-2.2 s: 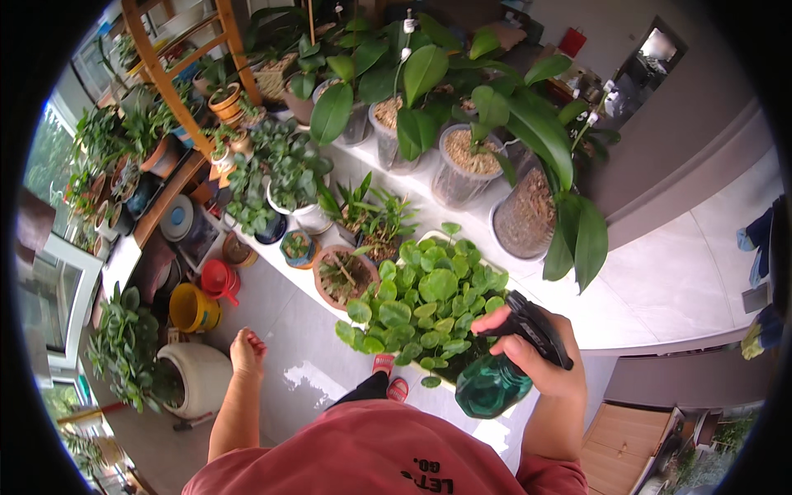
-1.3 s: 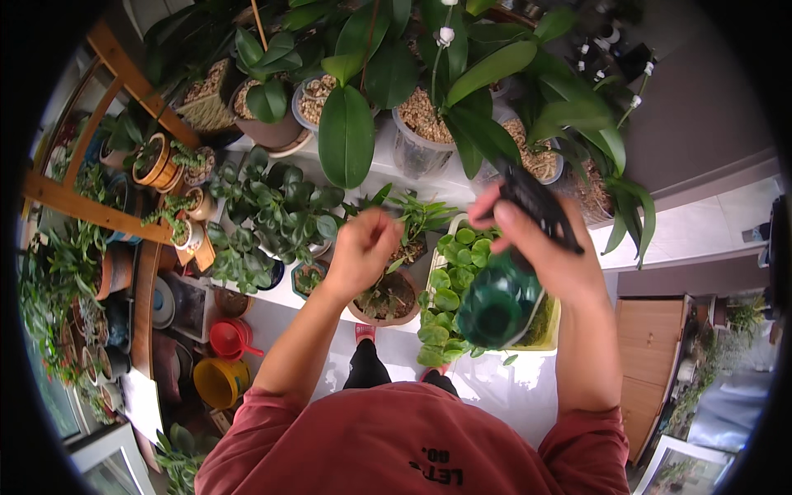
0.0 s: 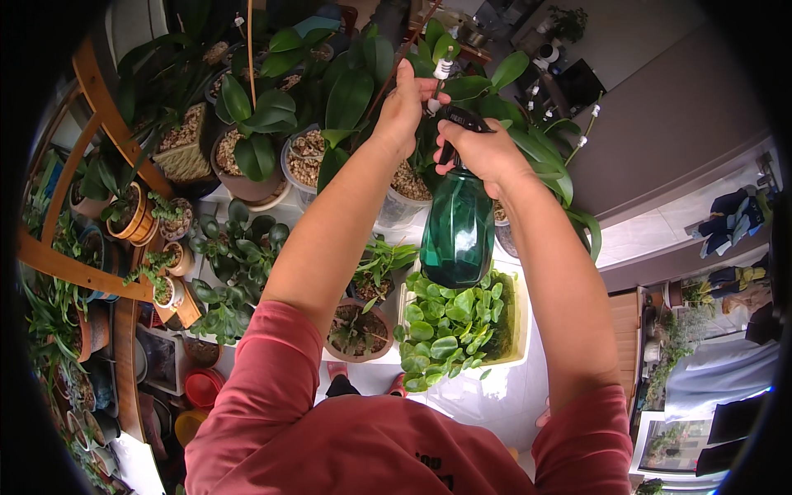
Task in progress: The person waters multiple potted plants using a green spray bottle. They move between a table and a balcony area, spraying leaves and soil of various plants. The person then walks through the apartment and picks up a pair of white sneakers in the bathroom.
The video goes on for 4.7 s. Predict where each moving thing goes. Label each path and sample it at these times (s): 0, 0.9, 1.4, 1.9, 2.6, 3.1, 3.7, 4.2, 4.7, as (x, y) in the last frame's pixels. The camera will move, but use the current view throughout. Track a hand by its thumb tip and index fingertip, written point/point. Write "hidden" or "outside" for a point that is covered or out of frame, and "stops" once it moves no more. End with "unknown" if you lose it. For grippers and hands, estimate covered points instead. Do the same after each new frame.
green spray bottle: (457, 217) (446, 217) (457, 195) (460, 180) (473, 204) (485, 363) (457, 437) (438, 452) (375, 481)
left hand: (401, 60)/(442, 87) (390, 61)/(434, 85) (394, 45)/(436, 61) (401, 32)/(451, 57) (388, 54)/(427, 65) (366, 271)/(380, 271) (290, 472)/(292, 473) (307, 465)/(295, 462) (297, 469)/(295, 468)
right hand: (438, 122)/(439, 139) (432, 123)/(432, 139) (448, 90)/(445, 107) (445, 80)/(444, 95) (471, 93)/(467, 111) (478, 312)/(464, 302) (446, 444)/(440, 434) (427, 457)/(418, 445) (362, 480)/(347, 471)

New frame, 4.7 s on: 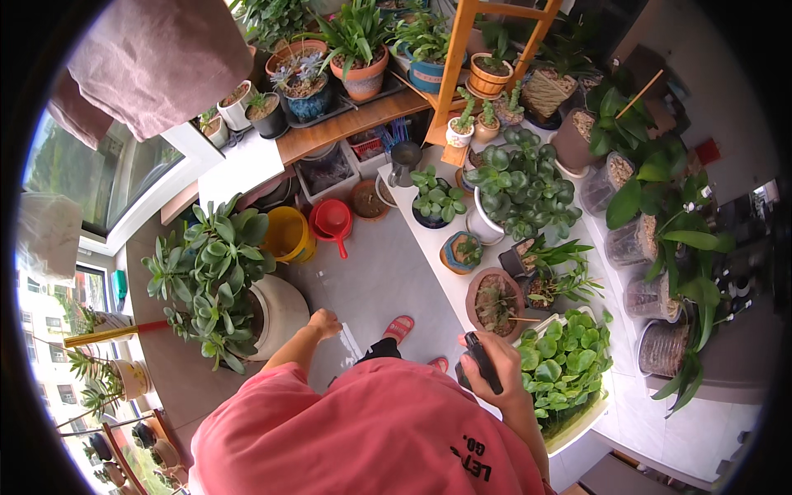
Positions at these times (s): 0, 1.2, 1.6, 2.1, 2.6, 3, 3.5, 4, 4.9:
green spray bottle: (475, 368) (419, 180) (401, 113) (415, 150) (427, 153) (401, 89) (380, 46) (362, 65) (398, 87)
left hand: (338, 328)/(336, 326) (348, 304)/(343, 289) (338, 317)/(330, 307) (338, 314)/(331, 305) (338, 311)/(330, 301) (356, 254)/(354, 245) (364, 232)/(363, 226) (368, 216)/(367, 214) (362, 211)/(361, 205)
right hand: (466, 357)/(472, 337) (397, 134)/(402, 132) (378, 48)/(384, 57) (389, 86)/(395, 92) (405, 105)/(406, 105) (386, 57)/(388, 59) (376, 9)/(379, 23) (348, 42)/(354, 50) (380, 54)/(390, 64)

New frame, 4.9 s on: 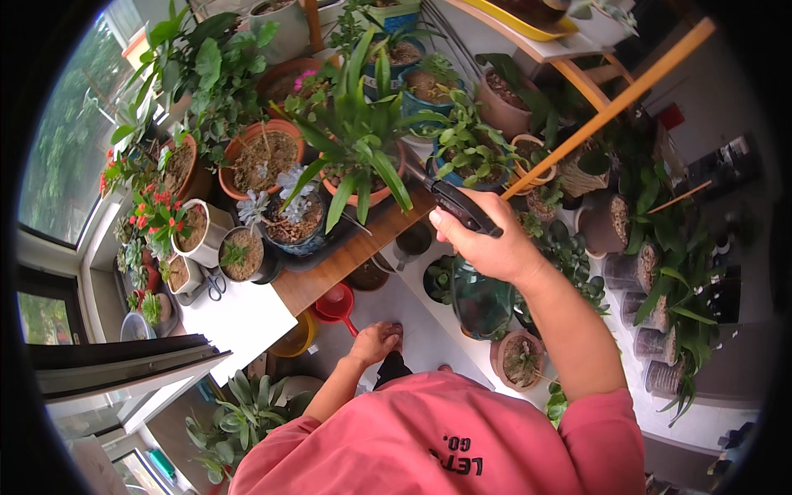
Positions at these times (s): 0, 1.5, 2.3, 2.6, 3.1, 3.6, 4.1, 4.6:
green spray bottle: (479, 285) (489, 209) (493, 313) (521, 357) (577, 290) (596, 275) (625, 230) (619, 236)
left hand: (396, 338)/(388, 324) (397, 331)/(389, 316) (387, 335)/(381, 320) (391, 340)/(384, 325) (404, 357)/(397, 340) (408, 358)/(399, 341) (412, 350)/(407, 337) (406, 352)/(402, 339)
right hand: (435, 214)/(446, 221) (468, 112)/(469, 127) (476, 278)/(475, 256) (530, 326)/(530, 311) (599, 222)/(586, 226) (621, 211)/(608, 206) (630, 141)/(620, 151) (634, 150)/(624, 161)

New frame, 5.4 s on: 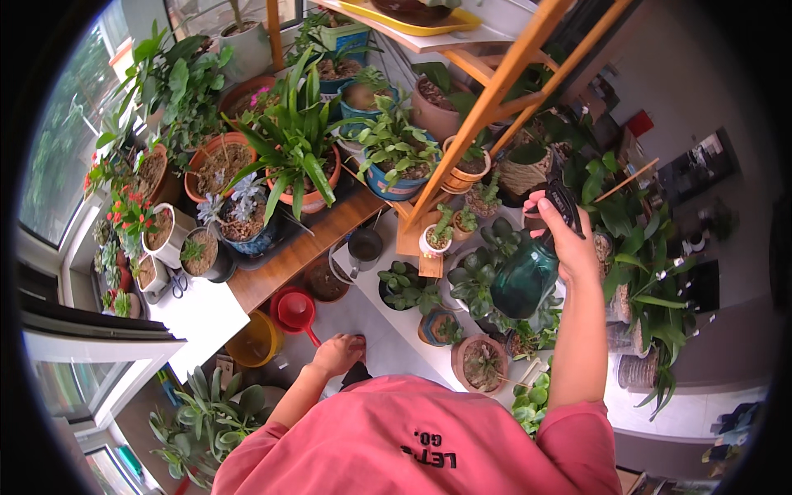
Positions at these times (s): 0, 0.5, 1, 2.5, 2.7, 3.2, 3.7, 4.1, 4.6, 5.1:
green spray bottle: (528, 270) (515, 319) (607, 324) (670, 299) (585, 387) (525, 423) (556, 408) (584, 345) (590, 403) (611, 410)
left hand: (360, 354)/(355, 340) (354, 356)/(347, 339) (375, 365)/(364, 348) (380, 372)/(367, 356) (396, 388)/(389, 381) (392, 416)/(380, 401) (401, 402)/(394, 386) (404, 397)/(400, 379) (405, 394)/(402, 378) (409, 394)/(406, 377)
right hand: (541, 199)/(534, 198) (544, 268)/(535, 260) (630, 273)/(623, 260) (725, 238)/(704, 212) (609, 360)/(599, 340) (524, 408)/(524, 394) (576, 377)/(575, 367) (623, 296)/(615, 295) (621, 366)/(614, 365) (644, 380)/(639, 373)

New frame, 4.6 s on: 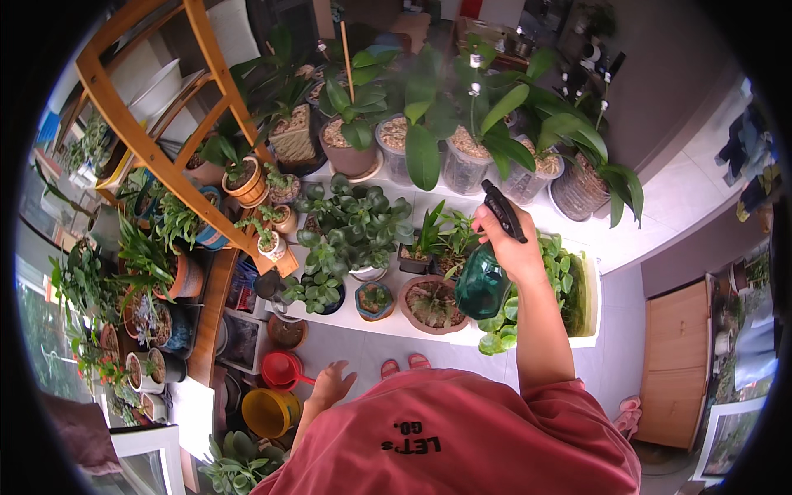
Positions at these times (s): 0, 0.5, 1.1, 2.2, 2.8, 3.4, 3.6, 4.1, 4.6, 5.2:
green spray bottle: (484, 272) (519, 262) (508, 189) (621, 245) (620, 288) (560, 292) (563, 273) (586, 148) (465, 120) (334, 104)
left hand: (355, 376)/(346, 364) (355, 374)/(347, 361) (356, 373)/(349, 359) (350, 368)/(343, 354) (345, 373)/(339, 361) (354, 369)/(347, 356) (351, 378)/(342, 366) (348, 386)/(338, 374) (351, 381)/(341, 370) (344, 395)/(333, 386)
right hand: (480, 208)/(481, 213) (527, 199)/(522, 196) (515, 108)/(510, 113) (652, 189)/(643, 190) (650, 234)/(642, 240) (571, 231)/(565, 235) (575, 212)/(569, 216) (573, 70)/(573, 82) (416, 39)/(423, 51) (273, 59)/(285, 65)

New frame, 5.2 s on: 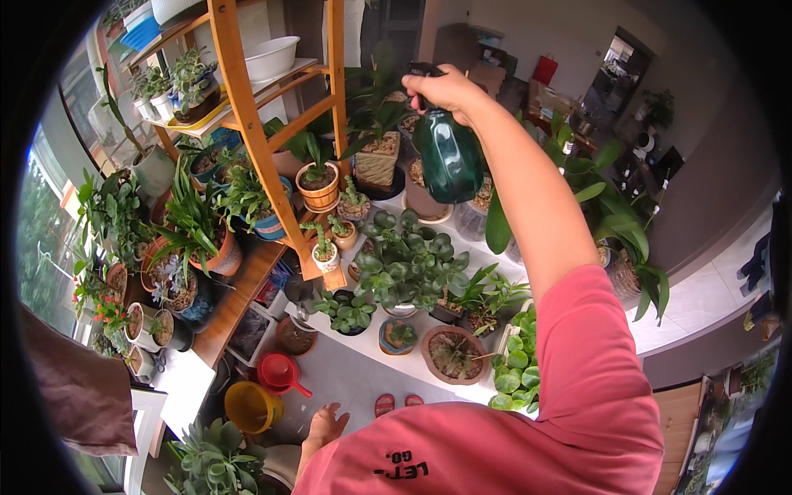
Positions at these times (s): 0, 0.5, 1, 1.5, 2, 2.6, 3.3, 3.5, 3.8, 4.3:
green spray bottle: (445, 148) (443, 220) (494, 406) (531, 439) (538, 424) (530, 439) (518, 411) (521, 415) (510, 444) (493, 447)
left hand: (348, 416)/(338, 405) (346, 409)/(338, 398) (351, 406)/(347, 393) (404, 428)/(398, 413) (429, 476)/(419, 464) (420, 475)/(412, 464) (405, 477)/(395, 466) (408, 475)/(398, 463) (411, 474)/(401, 462) (406, 483)/(395, 472)
right hand: (404, 82)/(410, 93) (399, 157)/(402, 162) (477, 380)/(479, 368) (527, 408)/(529, 404) (536, 385)/(535, 383) (531, 404)/(531, 399) (518, 364)/(516, 372) (521, 371)/(520, 375) (503, 423)/(505, 413) (480, 414)/(484, 413)

